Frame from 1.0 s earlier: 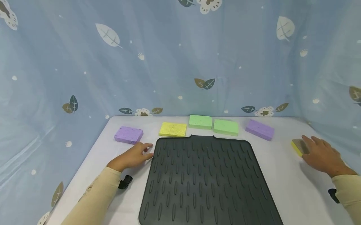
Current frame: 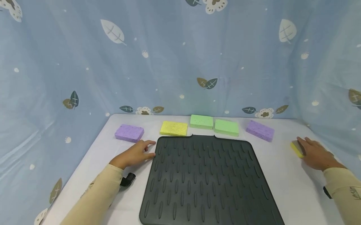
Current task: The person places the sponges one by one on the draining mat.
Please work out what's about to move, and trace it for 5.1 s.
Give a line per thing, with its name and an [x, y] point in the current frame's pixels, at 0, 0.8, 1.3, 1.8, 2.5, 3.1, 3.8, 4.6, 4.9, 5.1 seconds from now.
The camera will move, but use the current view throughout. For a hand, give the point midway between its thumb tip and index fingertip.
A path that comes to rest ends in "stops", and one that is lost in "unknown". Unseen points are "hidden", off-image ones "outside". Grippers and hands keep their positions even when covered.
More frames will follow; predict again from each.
yellow sponge with gray scouring top: [306, 148] [303, 146] [289, 144] [272, 144] [252, 144] [241, 146] [235, 147] [233, 148] stops

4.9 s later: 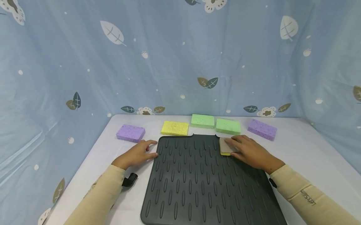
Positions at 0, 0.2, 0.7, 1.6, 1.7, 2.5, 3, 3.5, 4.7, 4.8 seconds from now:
right hand: [228, 148] [227, 148] [227, 149] [247, 141] [249, 140] [260, 134] [262, 134] [264, 134] [266, 137] [266, 137]

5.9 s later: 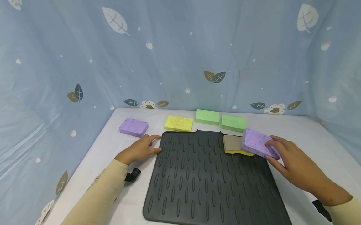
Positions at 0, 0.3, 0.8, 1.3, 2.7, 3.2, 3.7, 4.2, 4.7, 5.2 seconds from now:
purple sponge: [261, 144] [253, 156] [244, 167] [244, 172] stops
right hand: [267, 154] [259, 166] [251, 175] [250, 180] [254, 141] [247, 130] [243, 130] [243, 129] [244, 130] [248, 130]

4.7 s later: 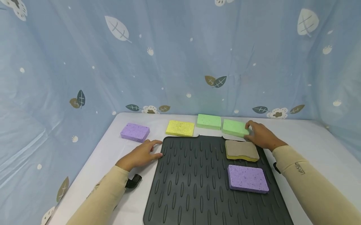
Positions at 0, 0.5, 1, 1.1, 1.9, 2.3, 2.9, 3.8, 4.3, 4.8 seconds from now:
green sponge: [236, 128] [240, 127] [241, 123] [239, 123] [220, 133] [213, 139] [211, 144] stops
right hand: [246, 134] [250, 134] [252, 132] [251, 132] [231, 142] [224, 147] [221, 150] [220, 154] [221, 155] [222, 148]

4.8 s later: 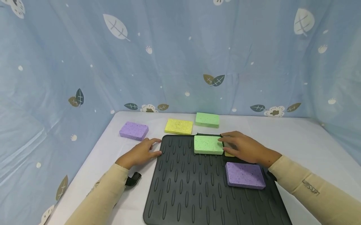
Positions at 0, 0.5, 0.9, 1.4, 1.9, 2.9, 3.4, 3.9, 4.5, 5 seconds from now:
left hand: [159, 148] [159, 148] [160, 148] [160, 148] [160, 148] [157, 144] [139, 130] [132, 133] stops
right hand: [221, 146] [225, 141] [229, 136] [246, 132] [264, 141] [263, 158] stops

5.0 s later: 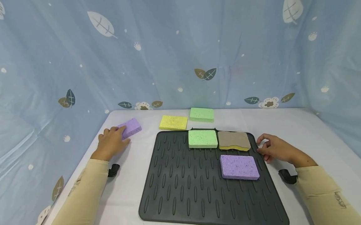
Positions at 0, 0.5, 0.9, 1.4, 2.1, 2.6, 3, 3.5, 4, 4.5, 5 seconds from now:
purple sponge: [129, 128] [129, 128] [128, 128] [128, 129] [128, 129] [133, 125] [140, 125] [158, 129] [180, 141] [192, 152] [200, 161]
left hand: [124, 134] [122, 136] [121, 136] [120, 137] [121, 131] [127, 129] [134, 129] [152, 134] [174, 148] [187, 158] [195, 166]

